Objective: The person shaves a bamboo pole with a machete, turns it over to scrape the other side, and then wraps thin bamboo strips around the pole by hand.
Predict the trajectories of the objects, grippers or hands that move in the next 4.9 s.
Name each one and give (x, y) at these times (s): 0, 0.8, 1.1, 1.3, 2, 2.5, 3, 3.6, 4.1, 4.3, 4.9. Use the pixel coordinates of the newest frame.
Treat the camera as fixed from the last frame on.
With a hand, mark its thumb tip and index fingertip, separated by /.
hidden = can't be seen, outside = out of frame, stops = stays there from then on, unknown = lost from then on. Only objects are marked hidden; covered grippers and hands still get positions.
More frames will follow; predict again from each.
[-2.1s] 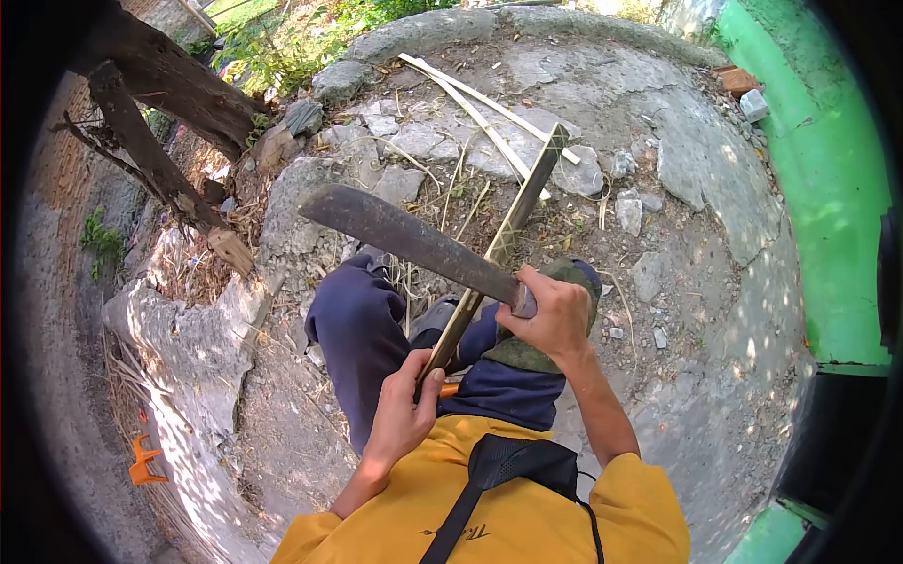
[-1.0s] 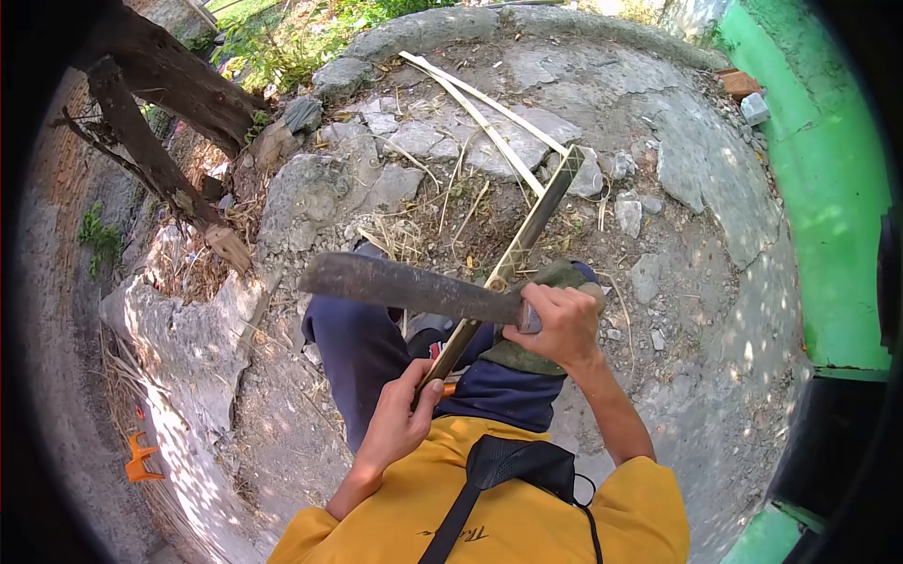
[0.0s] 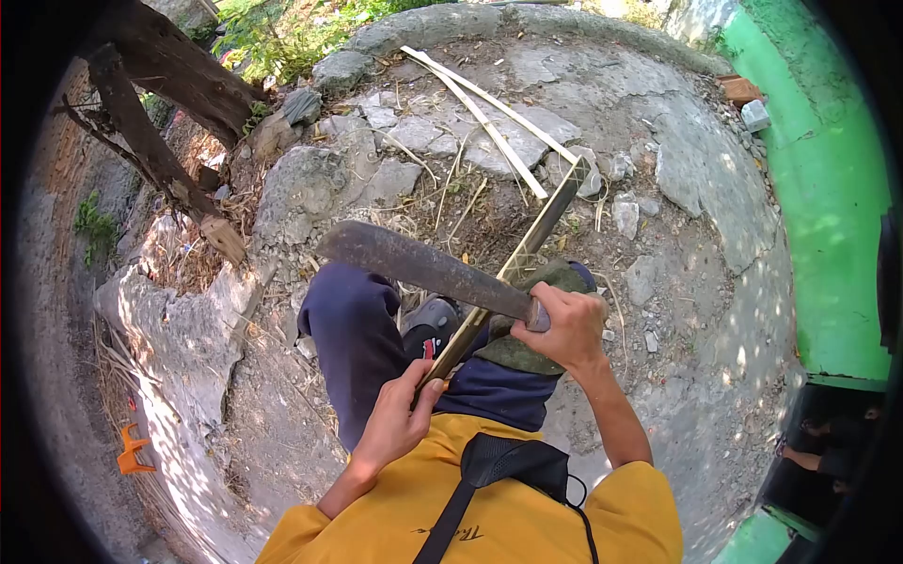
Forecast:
dark steel machete: (437, 272) (422, 292) (429, 283) (428, 268) (407, 335) (509, 295) (527, 273) (517, 260) (504, 271) (523, 251) (487, 296)
dark bamboo slat with carved cross patterns: (470, 327) (462, 334) (466, 331) (471, 323) (448, 370) (513, 365) (515, 354) (507, 346) (504, 342) stops
left hand: (441, 380)/(440, 373) (437, 374)/(436, 367) (441, 377)/(439, 369) (439, 383)/(436, 376) (436, 424)/(444, 395) (524, 365)/(529, 369) (523, 354)/(525, 360) (517, 345)/(516, 353) (521, 338)/(517, 348) (517, 341)/(516, 351) (511, 340)/(513, 345)
right hand: (517, 321)/(535, 299) (503, 332)/(517, 310) (505, 328)/(518, 306) (514, 316)/(530, 296) (486, 362)/(504, 340) (544, 361)/(556, 352) (547, 338)/(555, 330) (542, 317)/(550, 312) (540, 320)/(550, 312) (541, 311)/(550, 304) (532, 329)/(544, 318)

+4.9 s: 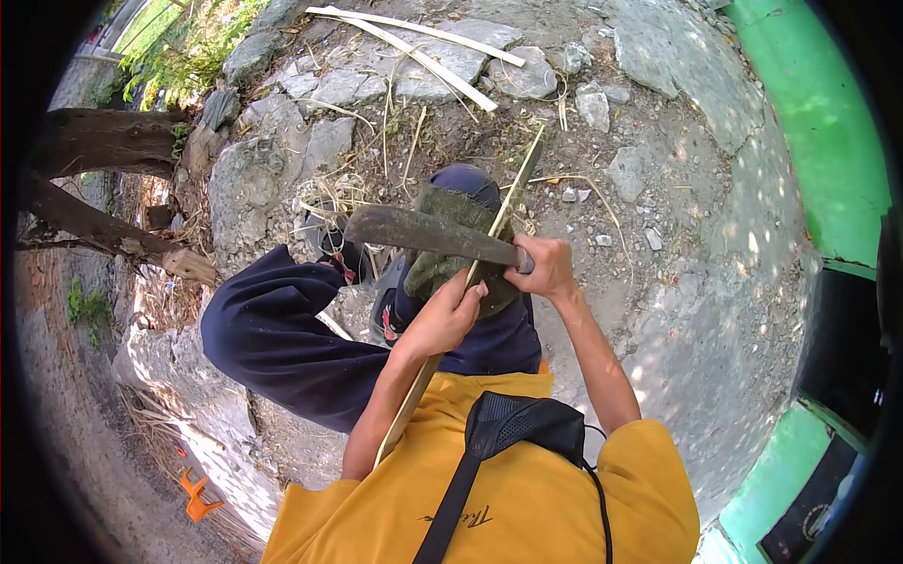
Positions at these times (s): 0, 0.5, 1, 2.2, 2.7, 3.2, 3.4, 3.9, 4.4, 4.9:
dark steel machete: (444, 237) (471, 168) (452, 219) (455, 204) (467, 174) (464, 184) (445, 218) (458, 175) (456, 214) (447, 214)
right hand: (506, 261)/(517, 246) (510, 235)/(522, 223) (511, 252)/(519, 237) (509, 247)/(516, 234) (509, 238)/(519, 228) (508, 246)/(515, 233) (505, 249)/(514, 236) (507, 234)/(514, 220) (509, 240)/(517, 223) (507, 245)/(518, 231)

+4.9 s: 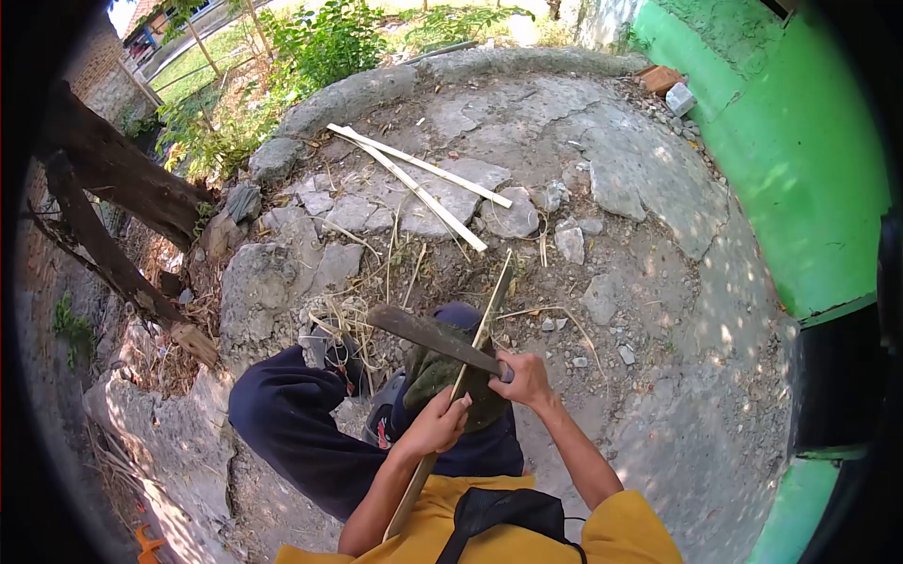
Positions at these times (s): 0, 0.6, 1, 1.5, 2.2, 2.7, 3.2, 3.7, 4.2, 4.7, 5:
dark steel machete: (444, 343) (448, 329) (439, 338) (446, 324) (449, 334) (557, 244) (399, 275) (410, 314) (343, 356) stops
dark bamboo slat with carved cross patterns: (456, 395) (457, 398) (457, 402) (460, 399) (463, 398) (351, 352) (124, 310) (166, 378) (194, 357) (215, 350) (308, 270)
left hand: (471, 395)/(467, 401) (467, 401)/(468, 403) (465, 404)/(465, 405) (462, 405)/(459, 402) (466, 406)/(456, 404) (348, 354)/(370, 368) (105, 289)/(103, 288) (162, 288)/(163, 284) (140, 239)/(153, 216) (183, 213)/(158, 211) (258, 232)/(275, 225)
right hand: (493, 369)/(502, 357) (492, 365)/(500, 353) (491, 364)/(499, 353) (494, 354)/(501, 344) (504, 352)/(510, 342) (557, 269)/(560, 287) (446, 293)/(464, 283) (438, 332)/(445, 316) (357, 307)/(355, 311) (273, 444)/(259, 450) (333, 365)/(329, 355)

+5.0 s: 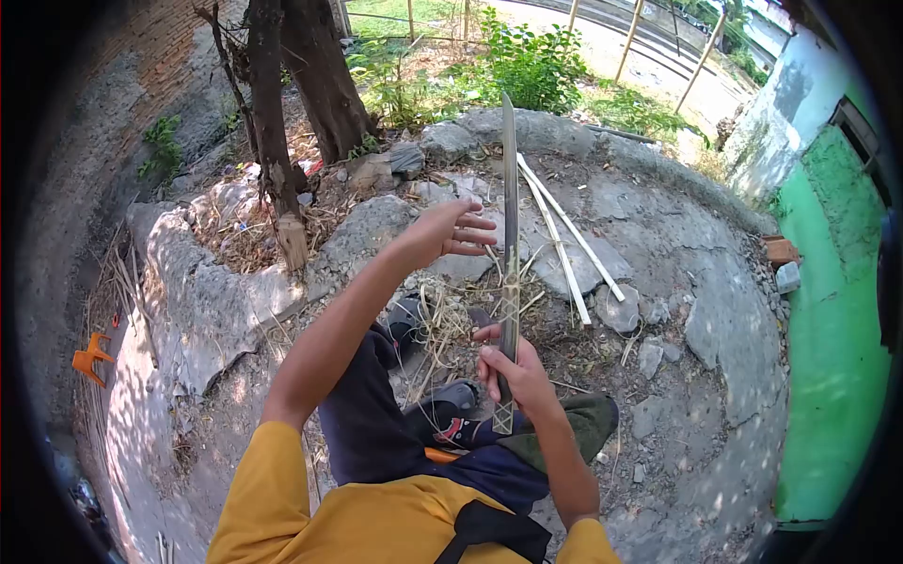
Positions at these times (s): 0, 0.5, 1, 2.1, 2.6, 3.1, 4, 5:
dark bamboo slat with carved cross patterns: (511, 261) (551, 231) (551, 215) (557, 209) (547, 208) (513, 219) (482, 266) (480, 289)
left hand: (473, 202)/(480, 205) (554, 270)/(550, 269) (542, 250)/(549, 242) (544, 259)/(552, 244) (545, 262)/(547, 247) (523, 208)/(518, 204) (449, 152)/(456, 159) (417, 139)/(428, 141)
right hand: (485, 344)/(478, 334) (516, 333)/(507, 333) (527, 323)/(508, 325) (525, 321)/(508, 322) (522, 321)/(504, 322) (506, 328)/(487, 332) (498, 402)/(489, 401) (528, 421)/(514, 417)

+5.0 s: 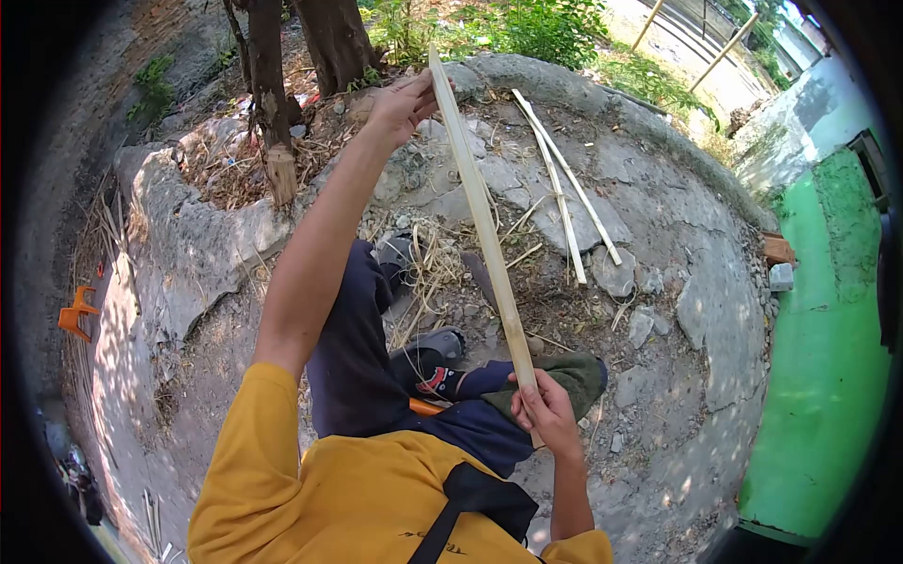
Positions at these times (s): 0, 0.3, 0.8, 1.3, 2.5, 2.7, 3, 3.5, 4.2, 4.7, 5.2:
dark bamboo slat with carved cross patterns: (485, 233) (495, 185) (490, 157) (483, 156) (473, 172) (464, 176) (468, 159) (462, 167) (415, 336) (411, 325) (424, 302)
left hand: (429, 67)/(441, 71) (471, 82)/(479, 85) (475, 72)/(492, 95) (474, 67)/(480, 100) (480, 67)/(479, 101) (472, 70)/(470, 103) (480, 71)/(477, 106) (448, 69)/(452, 97) (420, 344)/(407, 340) (412, 320)/(413, 338) (428, 298)/(424, 314)
right hand: (524, 382)/(509, 376) (517, 321)/(506, 313) (499, 263)/(512, 243) (493, 277)/(472, 267) (470, 328)/(449, 345) (474, 329)/(445, 335) (452, 306)/(443, 304) (484, 290)/(479, 279) (483, 291)/(461, 273) (507, 337)/(522, 326) (510, 322)/(520, 309)

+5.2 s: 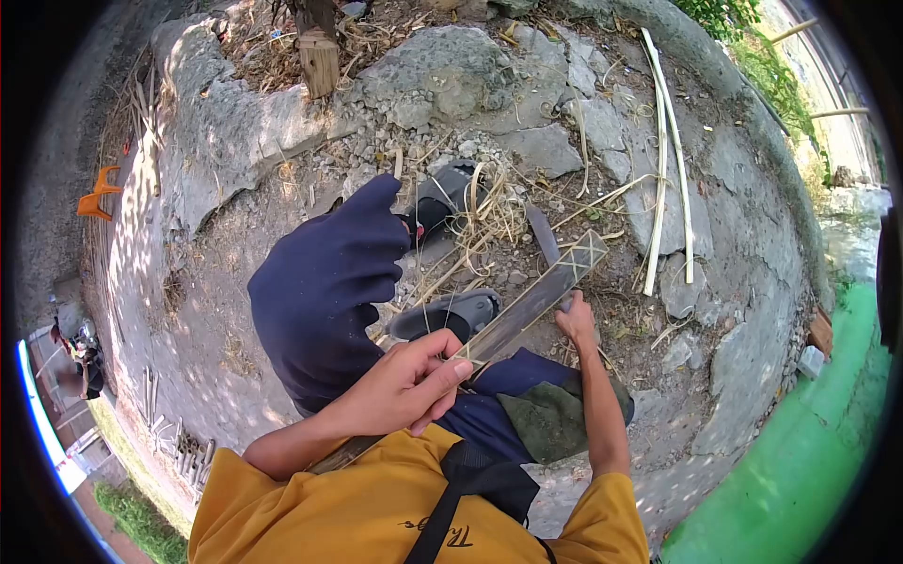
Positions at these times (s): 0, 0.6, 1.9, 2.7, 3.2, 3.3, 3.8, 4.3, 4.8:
dark steel machete: (549, 251) (542, 312) (321, 366) (326, 398) (319, 381) (323, 396) (330, 344) (323, 373) (325, 351)
dark bamboo slat with carved cross patterns: (459, 364) (380, 412) (392, 413) (392, 416) (395, 410) stops
left hand: (466, 365)/(454, 378) (385, 407)/(398, 420) (392, 416)/(405, 421) (400, 417)/(406, 417) (396, 414)/(406, 406) (400, 416)/(406, 414) (398, 413)/(401, 420) stops
right hand: (556, 308)/(572, 295) (543, 377)/(566, 375) (465, 407)/(486, 390) (468, 404)/(490, 385) (465, 401)/(489, 384) (467, 399)/(490, 381) (471, 385)/(500, 365) (471, 381)/(493, 358) (476, 370)/(504, 345)

